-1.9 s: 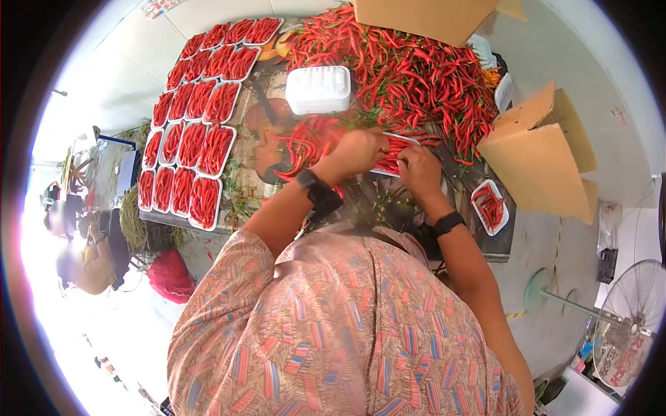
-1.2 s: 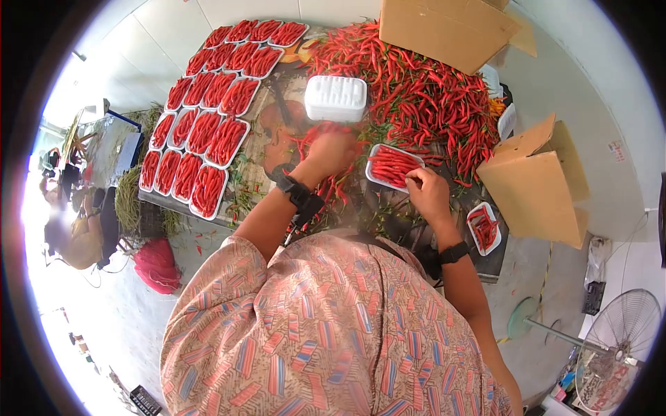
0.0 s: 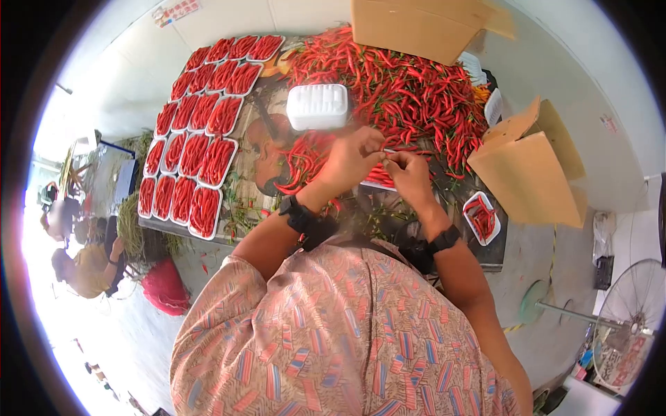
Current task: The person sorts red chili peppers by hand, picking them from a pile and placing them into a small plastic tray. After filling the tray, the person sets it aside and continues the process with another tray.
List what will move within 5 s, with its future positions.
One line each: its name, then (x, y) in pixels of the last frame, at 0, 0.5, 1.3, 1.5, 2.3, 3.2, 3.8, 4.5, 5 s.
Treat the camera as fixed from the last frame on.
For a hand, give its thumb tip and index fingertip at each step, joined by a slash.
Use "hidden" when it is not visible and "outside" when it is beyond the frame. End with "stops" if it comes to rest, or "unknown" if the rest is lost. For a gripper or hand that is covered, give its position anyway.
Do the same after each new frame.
red chili pepper: (382, 154) (376, 165) (384, 176) (381, 175) (375, 171) hidden hidden hidden hidden
red chili pepper: hidden hidden hidden hidden hidden (367, 149) (373, 151) (386, 160) (393, 165)
left hand: (381, 157)/(381, 140) (372, 165)/(373, 163) (372, 170)/(370, 170) (371, 169)/(369, 168) (365, 161)/(363, 157) (359, 153)/(363, 148) (370, 150)/(372, 137) (379, 159)/(382, 154) (384, 162)/(386, 157)
right hand: (386, 160)/(385, 161) (411, 191)/(412, 190) (396, 179)/(395, 174) (390, 178)/(391, 173) (387, 173)/(390, 171) (374, 151)/(374, 147) (382, 164)/(378, 166) (391, 201)/(395, 199) (404, 175)/(404, 169)

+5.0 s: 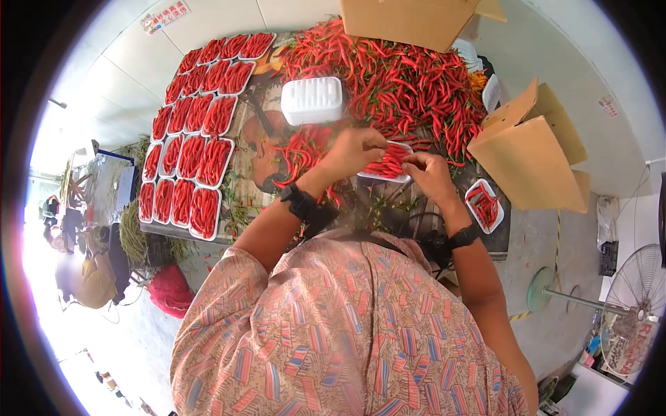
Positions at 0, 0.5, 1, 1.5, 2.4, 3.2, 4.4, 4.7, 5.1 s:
red chili pepper: (391, 155) (388, 163) (382, 164) (384, 160) (379, 168) (377, 165) hidden hidden hidden
left hand: (382, 153)/(384, 147) (376, 163)/(375, 159) (372, 158)/(372, 155) (381, 160)/(384, 154) (369, 173)/(372, 170) (367, 173)/(374, 171) (335, 157)/(332, 149) (337, 165)/(336, 157) (330, 156)/(337, 150)
right hand: (403, 165)/(403, 159) (403, 181)/(404, 175) (392, 171)/(394, 168) (382, 168)/(381, 164) (383, 177)/(382, 173) (383, 174)/(382, 171) (349, 151)/(346, 144) (346, 155)/(343, 151) (357, 150)/(351, 151)

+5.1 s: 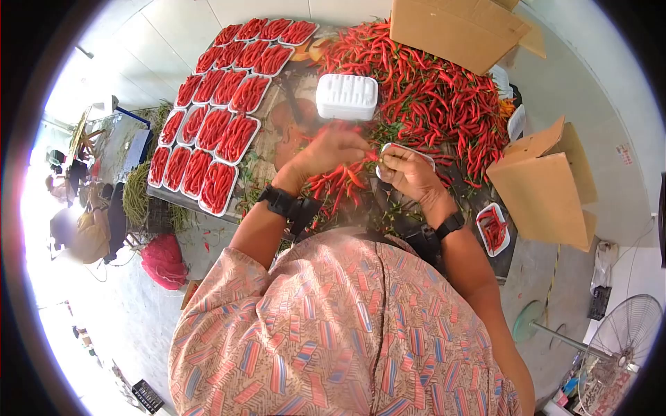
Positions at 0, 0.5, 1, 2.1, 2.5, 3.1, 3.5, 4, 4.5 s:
red chili pepper: (371, 156) (402, 173) (421, 170) (405, 177) (404, 176) hidden hidden hidden hidden
red chili pepper: hidden hidden hidden hidden hidden hidden hidden (396, 156) (388, 138)
left hand: (358, 154)/(365, 149) (394, 171)/(397, 167) (413, 172)/(421, 165) (393, 173)/(397, 170) (394, 172)/(395, 171) (352, 148)/(359, 145) (362, 150)/(364, 142) (399, 160)/(398, 155) (393, 153)/(390, 153)
right hand: (386, 153)/(381, 153) (405, 182)/(407, 170) (424, 179)/(427, 168) (414, 184)/(416, 181) (411, 183)/(413, 181) (429, 179)/(429, 176) (421, 178)/(421, 173) (400, 167)/(398, 162) (396, 210)/(399, 209)

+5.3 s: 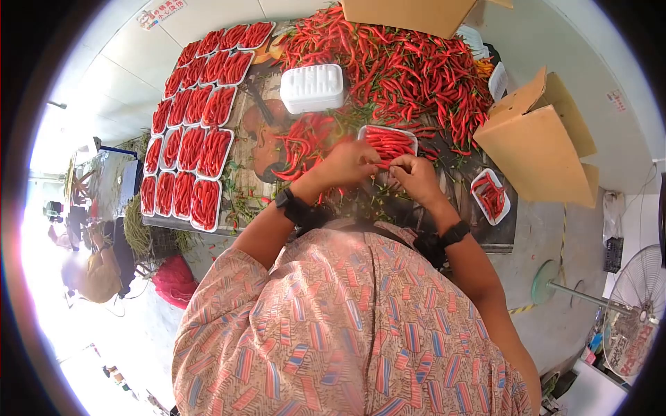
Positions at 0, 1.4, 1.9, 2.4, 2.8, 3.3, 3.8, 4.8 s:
curved red chili pepper: hidden hidden hidden hidden hidden (376, 145) (369, 168) (440, 186)
left hand: (373, 170)/(376, 163) (374, 158)/(374, 154) (368, 155)/(368, 150) (340, 138)/(335, 139) (338, 133)/(342, 132) (371, 147)/(372, 145) (373, 155)/(381, 153) (348, 148)/(352, 145)
right hand: (392, 170)/(390, 168) (389, 160)/(390, 156) (391, 160)/(392, 154) (406, 152)/(407, 148) (390, 142)/(390, 135) (382, 149)/(382, 145) (385, 179)/(388, 177) (453, 185)/(452, 181)

